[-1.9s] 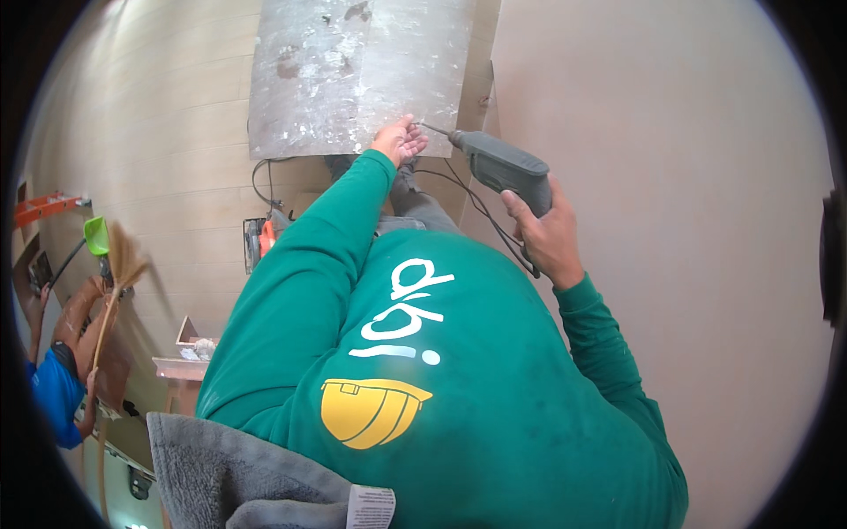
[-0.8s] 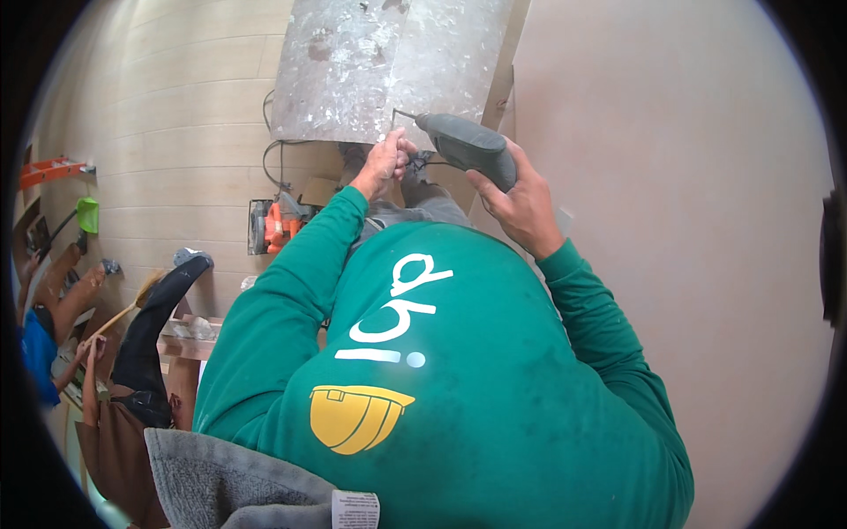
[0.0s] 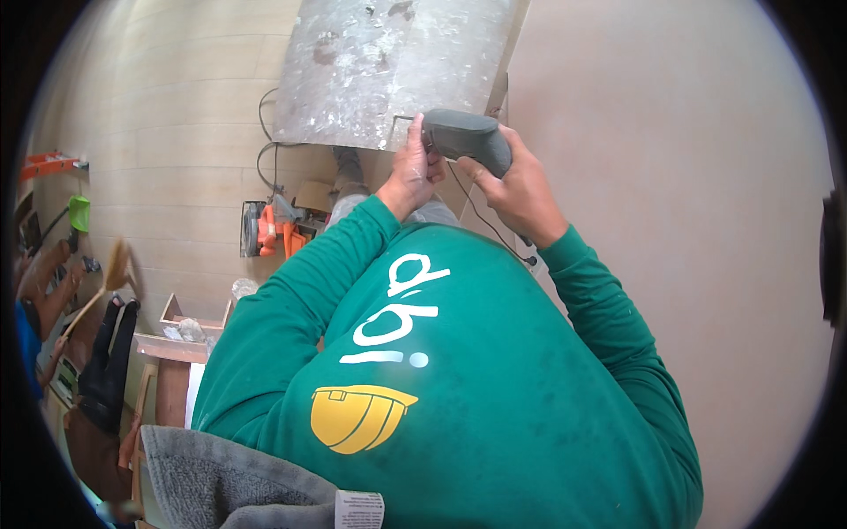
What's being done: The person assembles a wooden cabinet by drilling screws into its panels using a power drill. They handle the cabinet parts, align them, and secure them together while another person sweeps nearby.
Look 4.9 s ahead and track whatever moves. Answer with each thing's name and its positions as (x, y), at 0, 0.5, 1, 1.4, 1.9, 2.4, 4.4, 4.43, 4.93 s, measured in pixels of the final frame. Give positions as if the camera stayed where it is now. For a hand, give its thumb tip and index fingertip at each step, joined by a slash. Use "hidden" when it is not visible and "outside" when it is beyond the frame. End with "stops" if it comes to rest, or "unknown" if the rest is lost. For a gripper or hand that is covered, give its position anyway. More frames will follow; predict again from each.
gray corded power drill: (468, 139) (482, 157) (448, 175) (451, 176) (458, 173) (449, 152) (459, 151) (459, 152) (437, 148)
left hand: (417, 114)/(433, 142) (431, 126)/(444, 154) (403, 136)/(445, 147) (407, 136)/(445, 152) (392, 127)/(417, 138) (387, 116)/(403, 120) (392, 130)/(405, 149) (394, 128)/(408, 149) (389, 117)/(399, 139)
right hand: (468, 165)/(491, 130) (482, 185)/(502, 157) (455, 216)/(470, 158) (454, 214)/(474, 159) (462, 209)/(487, 157) (450, 183)/(471, 131) (464, 185)/(485, 137) (463, 185)/(485, 137) (438, 180)/(457, 130)

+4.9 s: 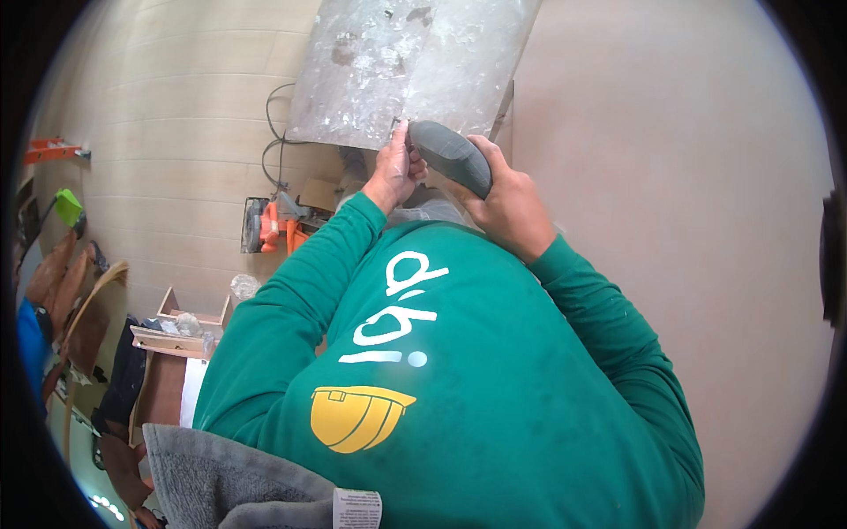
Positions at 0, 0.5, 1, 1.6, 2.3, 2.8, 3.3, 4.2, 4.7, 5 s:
gray corded power drill: (451, 153) (466, 151) (445, 138) (467, 135) (434, 121) (384, 124) (383, 130) (376, 126) (395, 134) (512, 154)
left hand: (404, 120)/(412, 143) (410, 125)/(425, 149) (397, 137)/(417, 146) (393, 122)/(413, 124) (356, 124)/(353, 120) (336, 129)/(356, 138) (333, 101)/(358, 112) (325, 111)/(355, 114) (332, 93)/(344, 98) (343, 92)/(354, 94)
right hand: (454, 185)/(474, 138) (464, 180)/(490, 138) (448, 165)/(466, 119) (472, 166)/(497, 118) (444, 155)/(463, 110) (392, 155)/(412, 99) (380, 164)/(393, 106) (357, 164)/(377, 99) (405, 169)/(428, 105) (519, 187)/(544, 146)

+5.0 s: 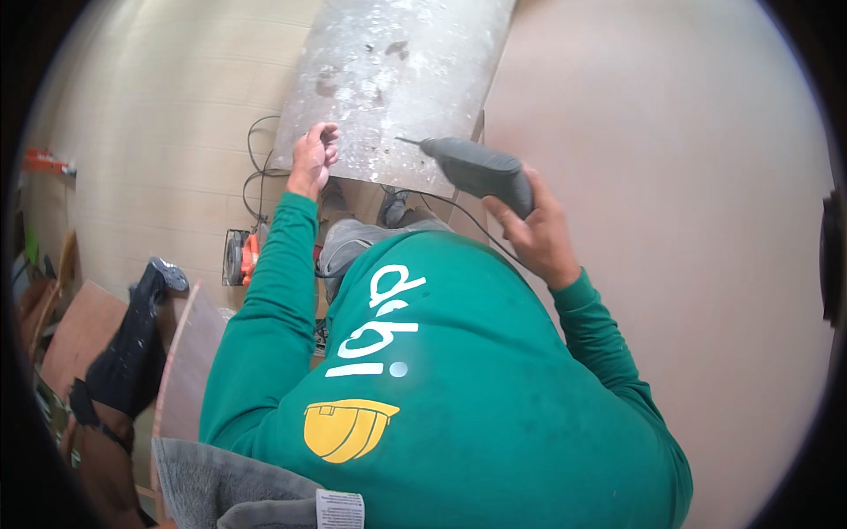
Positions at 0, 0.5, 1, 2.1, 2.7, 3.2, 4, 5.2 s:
gray corded power drill: (482, 172) (573, 159) (561, 164) (624, 139) (597, 53) (572, 26) stops
left hand: (323, 123)/(333, 125) (327, 235)/(333, 232) (322, 330)/(325, 306) (359, 229)/(344, 231) (445, 144)/(427, 136) (533, 46)/(528, 51) (534, 12)/(549, 17) (536, 10)/(550, 16)
right hand: (490, 202)/(511, 162) (581, 173)/(581, 167) (571, 172)/(572, 165) (630, 149)/(625, 142) (603, 59)/(597, 51) (580, 32)/(577, 24) stops

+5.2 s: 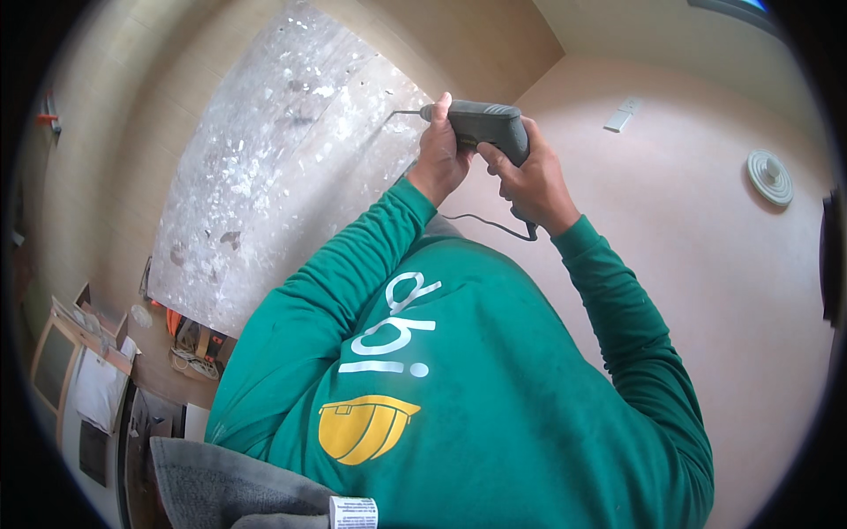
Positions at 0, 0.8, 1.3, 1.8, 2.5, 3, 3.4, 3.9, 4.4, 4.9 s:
gray corded power drill: (487, 127) (495, 135) (501, 136) (447, 95) (442, 97) (441, 92) (433, 83) (426, 80) (431, 74) (413, 73)
left hand: (439, 94)/(470, 104) (430, 103)/(474, 110) (390, 108)/(402, 113) (394, 129)/(401, 133) (385, 76)/(408, 97) (385, 73)/(408, 84) (377, 81)/(410, 93) (357, 89)/(380, 83) (376, 78)/(388, 77) (372, 85)/(391, 99)
right hand: (484, 150)/(505, 124) (496, 160)/(516, 132) (508, 167)/(528, 136) (448, 118)/(474, 86) (441, 121)/(470, 88) (435, 116)/(463, 80) (422, 102)/(453, 69) (428, 102)/(459, 67) (434, 97)/(466, 62) (413, 93)/(445, 59)

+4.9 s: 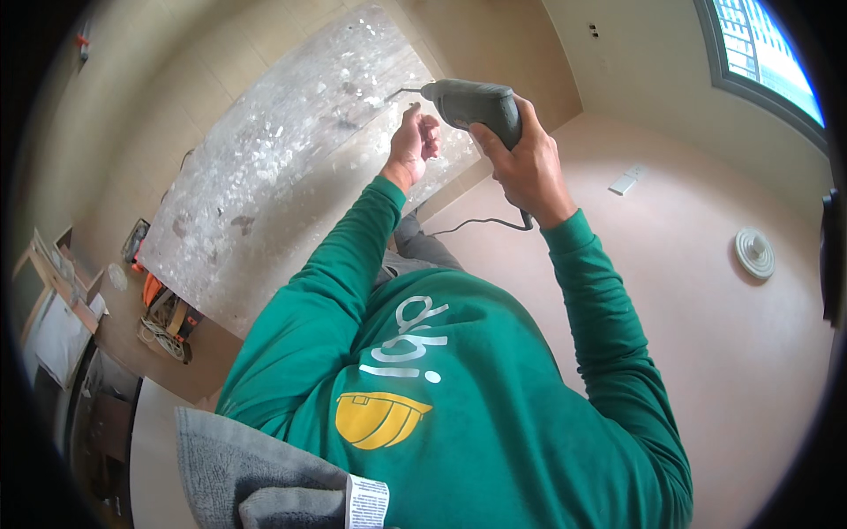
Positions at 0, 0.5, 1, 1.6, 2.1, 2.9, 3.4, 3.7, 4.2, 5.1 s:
gray corded power drill: (478, 108) (465, 99) (474, 102) (493, 100) (422, 19) outside outside outside outside (532, 186)
left hand: (418, 104)/(433, 122) (406, 109)/(427, 120) (393, 88)/(417, 90) (399, 87)/(412, 89) (393, 88)/(407, 89) (374, 49)/(396, 59) (352, 53)/(368, 59) (349, 73)/(366, 78) (352, 56)/(346, 56) (394, 47)/(394, 54)
right hand: (478, 128)/(507, 102) (462, 118)/(493, 85) (472, 123)/(504, 90) (493, 126)/(524, 94) (420, 34)/(452, 11) (387, 3)/outside (395, 3)/outside outside outside (544, 198)/(545, 190)

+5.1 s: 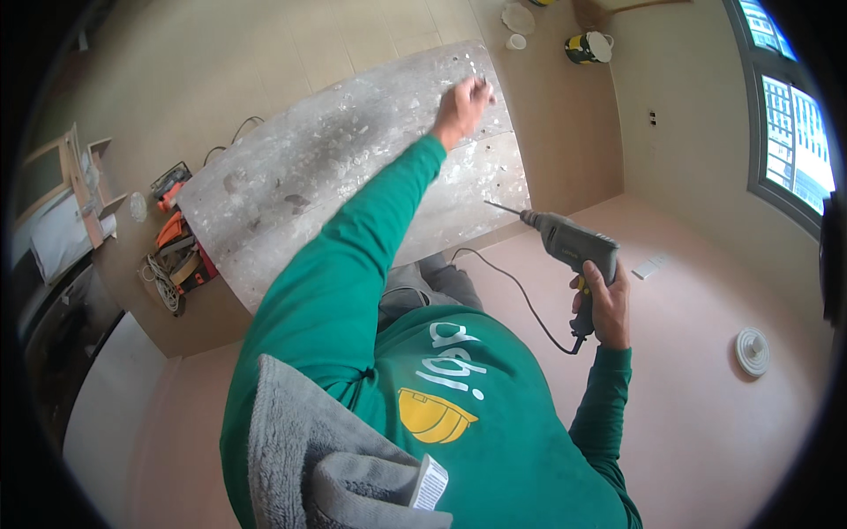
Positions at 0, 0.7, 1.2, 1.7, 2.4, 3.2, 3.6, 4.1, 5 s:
gray corded power drill: (580, 249) (467, 292) (367, 368) (370, 399) (428, 368) (433, 335) (421, 347) (363, 384) (392, 393)
paint-spattered wooden board: (430, 208) (430, 208) (430, 208) (360, 238) (310, 300) (156, 514) (99, 412) (108, 337) (110, 318)
left hand: (489, 89)/(486, 96) (253, 319)/(262, 317) (165, 311)/(183, 294) (268, 278)/(266, 275) (210, 319)/(219, 293) (131, 461)/(125, 436) (116, 414)/(115, 398) (131, 352)/(129, 348) (164, 267)/(171, 255)
right hand: (589, 261)/(588, 255) (481, 306)/(482, 282) (369, 385)/(384, 367) (371, 414)/(385, 401) (433, 375)/(441, 364) (436, 335)/(443, 330) (422, 349)/(429, 345) (370, 397)/(381, 391) (394, 397)/(399, 392)

